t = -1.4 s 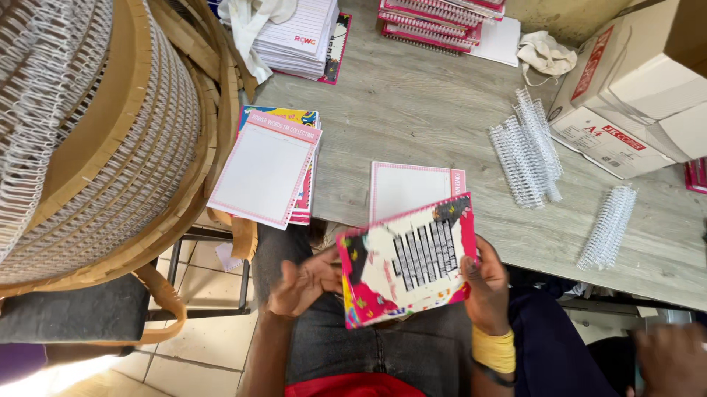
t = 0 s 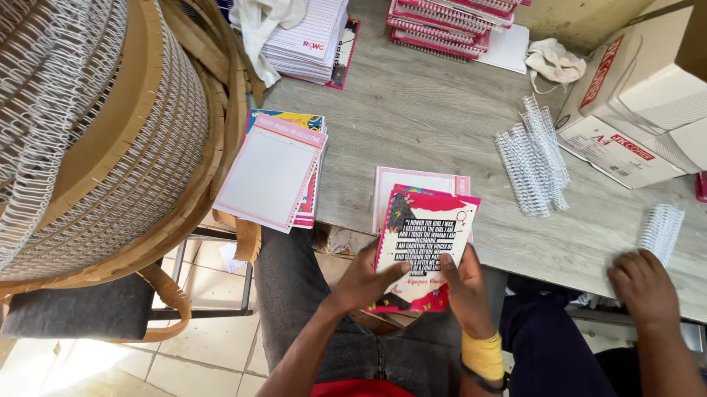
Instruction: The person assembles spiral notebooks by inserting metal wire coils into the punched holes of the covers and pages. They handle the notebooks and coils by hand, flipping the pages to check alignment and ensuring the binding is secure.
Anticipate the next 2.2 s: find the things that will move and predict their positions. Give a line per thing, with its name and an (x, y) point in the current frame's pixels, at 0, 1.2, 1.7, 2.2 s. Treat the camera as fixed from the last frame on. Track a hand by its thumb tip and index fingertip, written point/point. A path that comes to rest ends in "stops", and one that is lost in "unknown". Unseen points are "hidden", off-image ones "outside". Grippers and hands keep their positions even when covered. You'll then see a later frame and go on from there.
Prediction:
pink and cream notebook covers with printed quote: (424, 249) (515, 224) (520, 229) (483, 242)
pink-bordered page stack with wire coil: (423, 185) (423, 185) (411, 193) (405, 201)
left hand: (409, 267)/(412, 245) (396, 242)/(402, 266) (396, 251)/(403, 252) (415, 264)/(408, 275)
right hand: (449, 259)/(448, 236) (497, 261)/(517, 232) (516, 273)/(528, 245) (494, 280)/(498, 260)

